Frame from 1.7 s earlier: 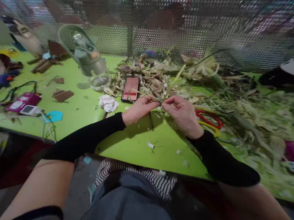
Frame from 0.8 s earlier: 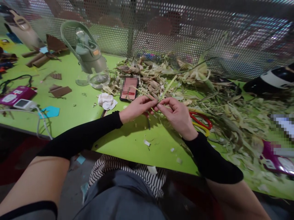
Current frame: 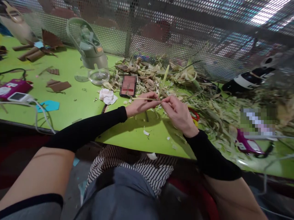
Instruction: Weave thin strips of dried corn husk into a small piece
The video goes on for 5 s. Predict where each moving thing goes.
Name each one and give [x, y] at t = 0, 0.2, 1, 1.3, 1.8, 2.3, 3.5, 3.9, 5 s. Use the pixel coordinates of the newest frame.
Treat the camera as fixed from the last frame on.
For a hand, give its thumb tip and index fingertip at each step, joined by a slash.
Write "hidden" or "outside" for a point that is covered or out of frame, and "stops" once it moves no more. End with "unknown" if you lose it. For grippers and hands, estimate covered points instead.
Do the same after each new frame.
woven corn husk strips: [160, 101] [164, 106] [161, 112] [160, 115] [161, 115] [162, 112] [163, 114] [162, 112] [157, 110]
left hand: [161, 102]/[157, 103] [163, 106]/[160, 107] [164, 115]/[163, 119] [164, 118]/[164, 121] [160, 113]/[163, 117] [161, 114]/[165, 112] [161, 114]/[162, 117] [162, 112]/[161, 113] [155, 112]/[161, 109]
right hand: [161, 102]/[163, 106] [164, 108]/[167, 111] [155, 106]/[158, 107] [153, 106]/[157, 107] [163, 102]/[171, 115] [192, 98]/[179, 110] [156, 120]/[158, 129] [155, 118]/[155, 124] [153, 117]/[156, 126]

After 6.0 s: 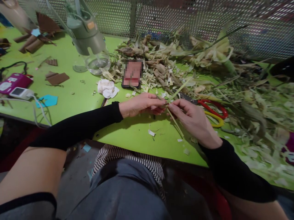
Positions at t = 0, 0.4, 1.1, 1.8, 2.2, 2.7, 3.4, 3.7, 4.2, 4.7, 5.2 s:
woven corn husk strips: [167, 104] [163, 98] [166, 103] [166, 102] [165, 104] [166, 98] [165, 105] [165, 106] [170, 102] [166, 104] [167, 104]
left hand: [167, 103]/[167, 105] [162, 97]/[164, 95] [167, 101]/[166, 97] [167, 100]/[166, 97] [163, 105]/[164, 106] [165, 98]/[163, 99] [166, 104]/[164, 106] [167, 107]/[165, 106] [171, 102]/[166, 105] [168, 106]/[165, 109] [171, 110]/[160, 116]
right hand: [166, 104]/[169, 111] [163, 108]/[165, 111] [160, 112]/[167, 120] [158, 110]/[162, 118] [164, 103]/[166, 111] [172, 100]/[170, 97] [165, 108]/[164, 109] [163, 103]/[172, 106] [168, 101]/[170, 104] [166, 106]/[158, 103] [162, 107]/[166, 102]

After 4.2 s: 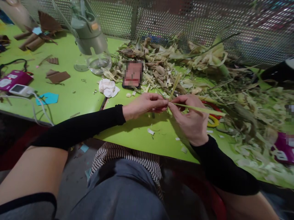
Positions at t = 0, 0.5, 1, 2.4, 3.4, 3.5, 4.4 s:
woven corn husk strips: [170, 102] [165, 104] [167, 104] [166, 110] [167, 110] [166, 110] [168, 114]
left hand: [170, 102]/[165, 105] [167, 106]/[164, 108] [170, 110]/[160, 115] [166, 111]/[163, 115] [167, 115]/[166, 112] [167, 115]/[166, 113] [166, 117]/[168, 118]
right hand: [167, 101]/[170, 104] [166, 106]/[158, 103] [161, 107]/[165, 102] [168, 110]/[167, 112] [170, 109]/[168, 110] [169, 109]/[168, 110] [171, 114]/[165, 115]

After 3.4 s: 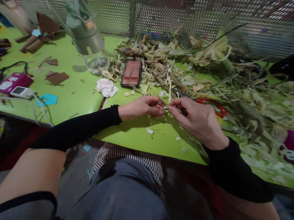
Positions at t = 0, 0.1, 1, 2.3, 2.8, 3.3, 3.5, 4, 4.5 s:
woven corn husk strips: [166, 108] [165, 108] [167, 112] [165, 109] [170, 106] [167, 111] [174, 107] [165, 105] [167, 106]
left hand: [166, 114]/[165, 111] [166, 114]/[166, 111] [166, 116]/[168, 117] [168, 109]/[169, 109] [166, 109]/[165, 102] [167, 108]/[162, 103] [162, 108]/[159, 104] [164, 106]/[169, 105] [170, 97]/[170, 108]
right hand: [169, 107]/[167, 108] [168, 108]/[167, 109] [170, 113]/[164, 113] [170, 106]/[170, 110] [166, 99]/[170, 107] [156, 112]/[161, 108] [166, 105]/[169, 107] [171, 97]/[162, 100] [171, 92]/[168, 92]

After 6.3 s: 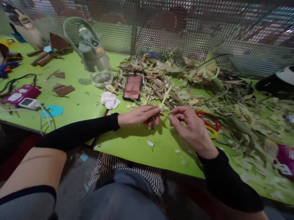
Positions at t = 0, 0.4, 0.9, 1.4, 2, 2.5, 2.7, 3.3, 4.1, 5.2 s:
woven corn husk strips: [161, 110] [165, 117] [162, 112] [166, 112] [164, 115] [166, 115] [165, 115] [165, 115] [163, 120] [162, 121]
right hand: [168, 116]/[170, 114] [165, 111]/[164, 113] [161, 108]/[163, 116] [166, 105]/[162, 109] [160, 109]/[162, 113] [163, 106]/[169, 110] [163, 105]/[169, 110] [165, 108]/[163, 106] [165, 107]/[165, 121] [171, 123]/[180, 134]

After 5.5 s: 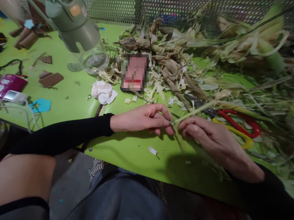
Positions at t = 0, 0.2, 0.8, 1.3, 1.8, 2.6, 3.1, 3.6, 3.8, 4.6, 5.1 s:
woven corn husk strips: [173, 123] [176, 128] [174, 124] [189, 119] [184, 118] [181, 127] [176, 125] [176, 127] [178, 131] [175, 115] [179, 127]
left hand: [173, 122]/[170, 121] [180, 132]/[171, 126] [178, 130]/[168, 124] [175, 114]/[173, 109] [186, 121]/[178, 118] [181, 132]/[176, 132] [178, 121]/[178, 126] [178, 130]/[176, 127] [180, 138]/[176, 135] [182, 119]/[173, 116] [175, 127]/[175, 128]
right hand: [179, 125]/[178, 134] [170, 122]/[170, 117] [173, 122]/[175, 126] [184, 115]/[187, 118] [181, 117]/[187, 118] [179, 118]/[189, 139] [196, 111]/[184, 127] [184, 117]/[182, 134] [185, 118]/[187, 138] [173, 127]/[178, 144] [171, 139]/[186, 157]

